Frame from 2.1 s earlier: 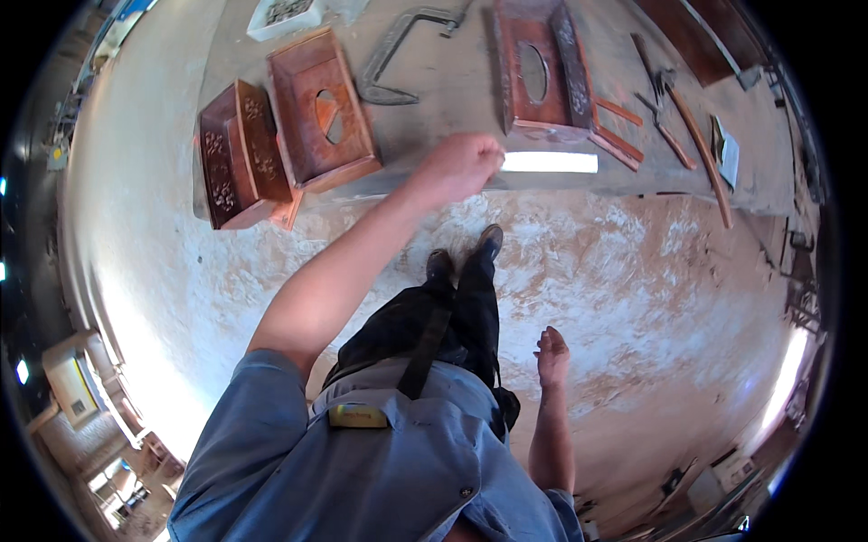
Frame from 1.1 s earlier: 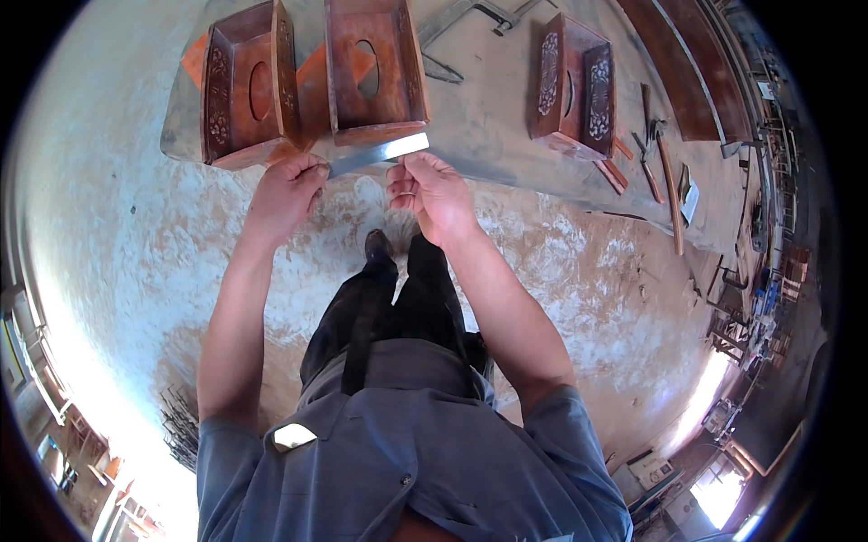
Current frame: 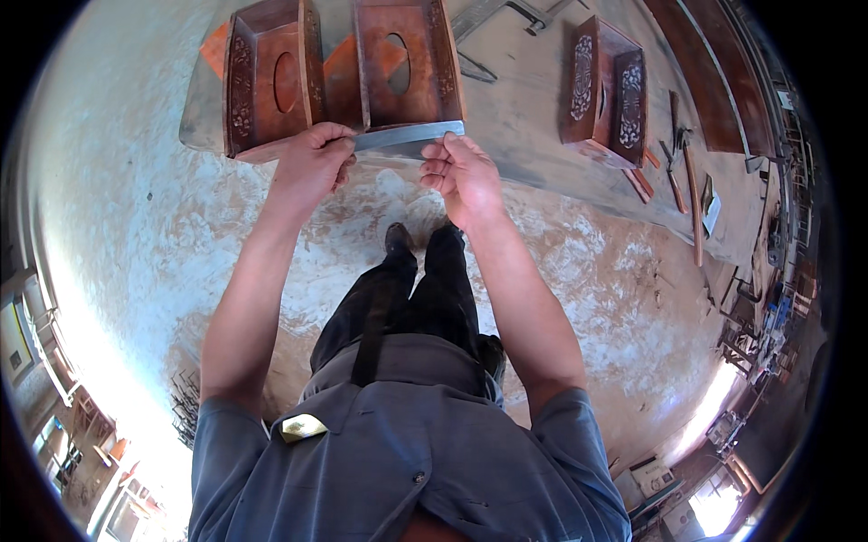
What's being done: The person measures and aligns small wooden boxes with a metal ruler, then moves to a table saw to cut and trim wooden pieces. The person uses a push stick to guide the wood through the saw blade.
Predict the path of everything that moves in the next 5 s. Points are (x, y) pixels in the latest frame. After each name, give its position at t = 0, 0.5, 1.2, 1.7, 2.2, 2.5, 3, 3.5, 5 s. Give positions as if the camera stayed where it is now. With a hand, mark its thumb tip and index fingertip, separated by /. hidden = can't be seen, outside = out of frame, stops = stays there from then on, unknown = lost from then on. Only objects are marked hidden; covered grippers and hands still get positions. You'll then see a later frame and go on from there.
metal ruler: (406, 133) (407, 133) (342, 191) (281, 166) (272, 151) stops
left hand: (350, 140)/(357, 140) (354, 136)/(359, 136) (292, 202)/(296, 203) (229, 179)/(236, 181) (222, 166)/(230, 167) (220, 165)/(227, 165) (225, 164)/(232, 166) (227, 162)/(234, 164) (232, 157)/(243, 159)
right hand: (451, 135)/(440, 142) (453, 134)/(442, 142) (387, 189)/(379, 198) (321, 160)/(315, 173) (316, 146)/(311, 157) (314, 144)/(309, 155) (318, 143)/(311, 154) (321, 142)/(313, 153) (522, 263)/(521, 263)

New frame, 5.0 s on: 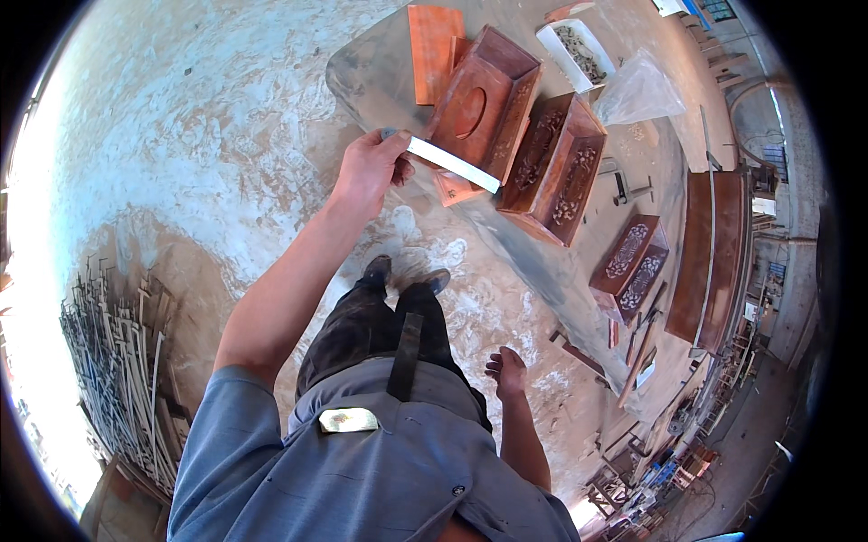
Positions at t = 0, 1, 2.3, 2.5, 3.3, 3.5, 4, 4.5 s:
metal ruler: (443, 160) (445, 160) (381, 300) hidden hidden hidden hidden hidden
left hand: (405, 134)/(408, 143) (405, 133)/(408, 141) (356, 318)/(355, 318) (338, 366)/(337, 359) (342, 378)/(339, 375) (339, 378)/(335, 375) (333, 380)/(328, 377) (344, 379)/(339, 375)
right hand: (504, 349)/(499, 348) (497, 355)/(492, 354) (485, 363)/(480, 360) (470, 403)/(464, 401) (461, 406)/(455, 404) (446, 407)/(440, 405) (417, 400)/(409, 398) (423, 403)/(415, 403)

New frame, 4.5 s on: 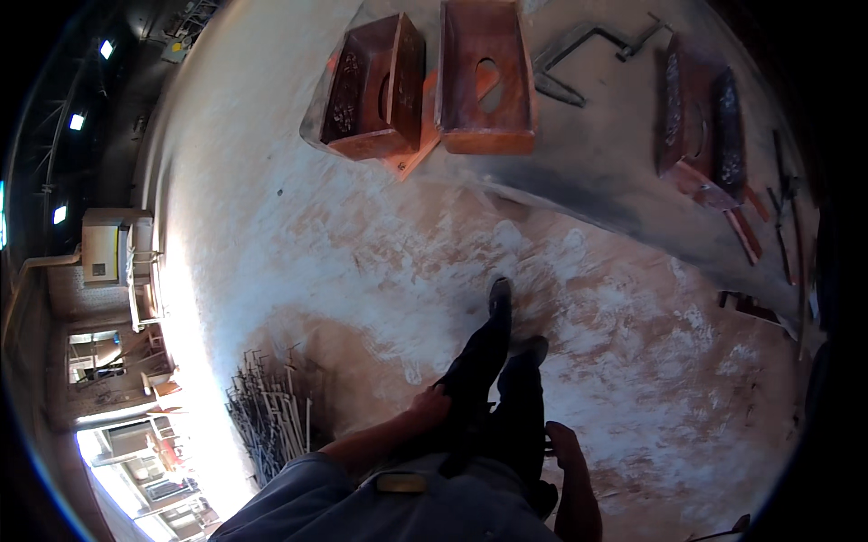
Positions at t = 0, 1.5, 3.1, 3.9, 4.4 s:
metal ruler: hidden (312, 319) (258, 199) (263, 190) (265, 205)
left hand: (446, 409)/(444, 406) (314, 341)/(316, 341) (250, 208)/(250, 214) (253, 196)/(254, 202) (253, 211)/(253, 218)
right hand: (549, 425)/(542, 427) (393, 289)/(401, 291) (268, 178)/(279, 179) (266, 180)/(278, 179) (256, 189)/(268, 189)

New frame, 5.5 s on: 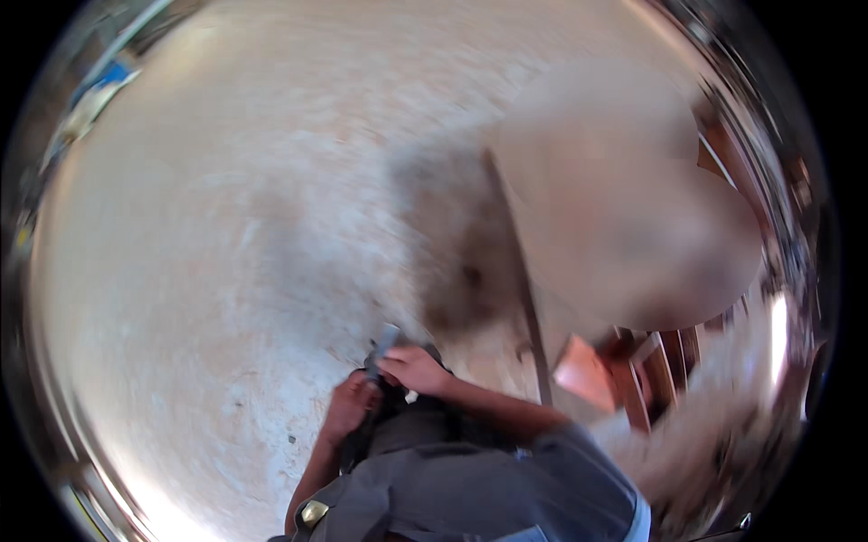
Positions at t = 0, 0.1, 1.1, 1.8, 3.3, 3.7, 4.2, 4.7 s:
metal ruler: (382, 348) (374, 331) (199, 127) (166, 71) (125, 63) (110, 72) (110, 70) (95, 82)
left hand: (371, 385)/(375, 385) (362, 363)/(365, 367) (192, 150)/(200, 148) (160, 81)/(164, 83) (123, 71)/(126, 73) (111, 75)/(112, 73) (108, 80)/(110, 78) (95, 83)/(97, 83)
right hand: (381, 364)/(386, 374) (371, 341)/(373, 351) (195, 127)/(198, 135) (164, 74)/(165, 79) (120, 65)/(120, 68) (109, 72)/(110, 73) (106, 70)/(107, 72) (103, 73)/(103, 76)

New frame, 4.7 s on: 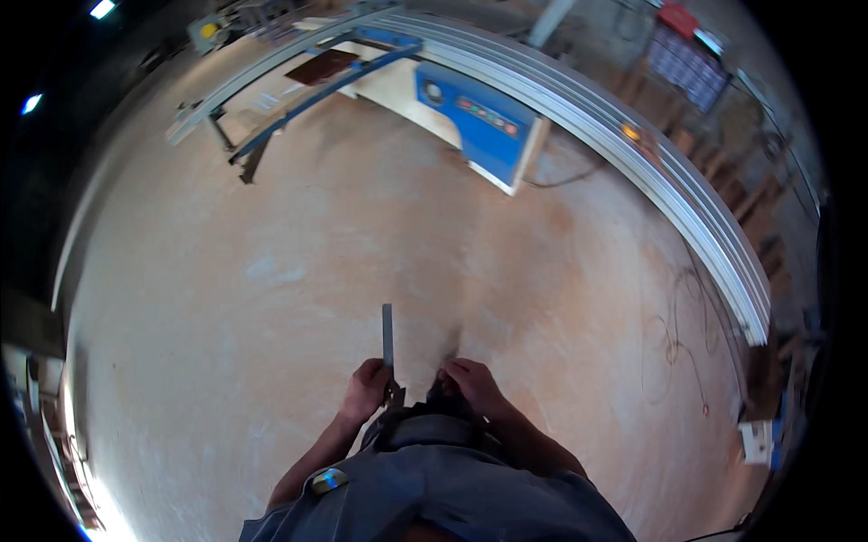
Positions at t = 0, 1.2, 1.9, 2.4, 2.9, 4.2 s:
metal ruler: (388, 336) (294, 109) (282, 99) (282, 90) hidden hidden
left hand: (386, 370)/(390, 373) (296, 129)/(298, 133) (286, 116)/(287, 123) (291, 95)/(286, 103) (379, 56)/(376, 60) (441, 40)/(440, 36)
right hand: (447, 366)/(440, 373) (396, 134)/(393, 141) (426, 76)/(425, 82) (470, 49)/(469, 54) (530, 25)/(537, 31) (558, 1)/(565, 6)

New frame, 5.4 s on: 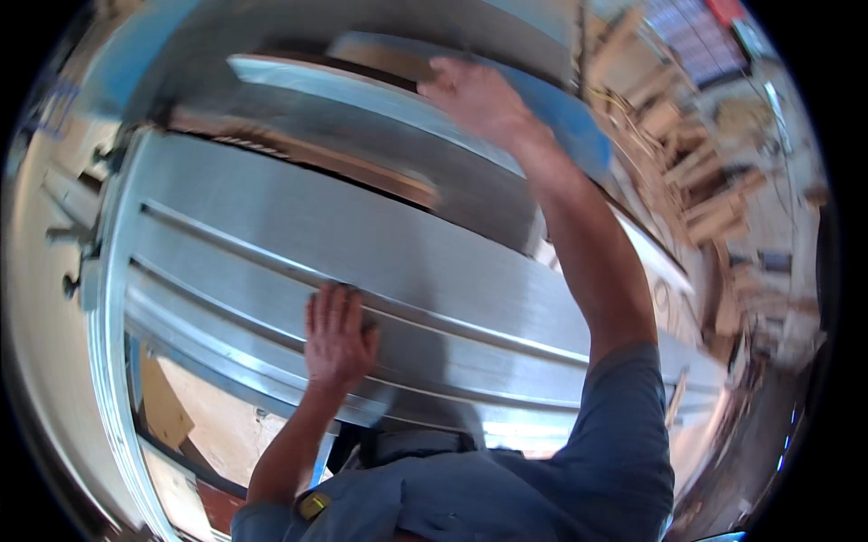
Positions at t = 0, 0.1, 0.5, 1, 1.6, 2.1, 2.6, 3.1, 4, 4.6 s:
metal ruler: hidden hidden hidden outside outside outside (227, 433) (293, 217) (302, 135) (300, 134)
aluminium rip fence with blue base: (481, 141) (520, 156) (545, 174) (475, 228) (475, 228) (475, 228) (475, 228) (475, 228) (480, 131) (476, 122)
left hand: (372, 329)/(355, 293) (368, 327)/(353, 293) (365, 319)/(355, 290) (355, 439)/(339, 433) outside/(264, 541) (260, 537)/(260, 533) (234, 442)/(231, 432) (270, 253)/(268, 249) (274, 180)/(268, 181) (273, 178)/(267, 179)
right hand: (436, 89)/(448, 77) (516, 89)/(524, 78) (621, 195)/(621, 184) (452, 320)/(449, 298) (461, 268)/(467, 242) (482, 301)/(486, 281) (546, 313)/(549, 294) (633, 257)/(636, 242) (615, 149)/(606, 156) (613, 130)/(612, 124)

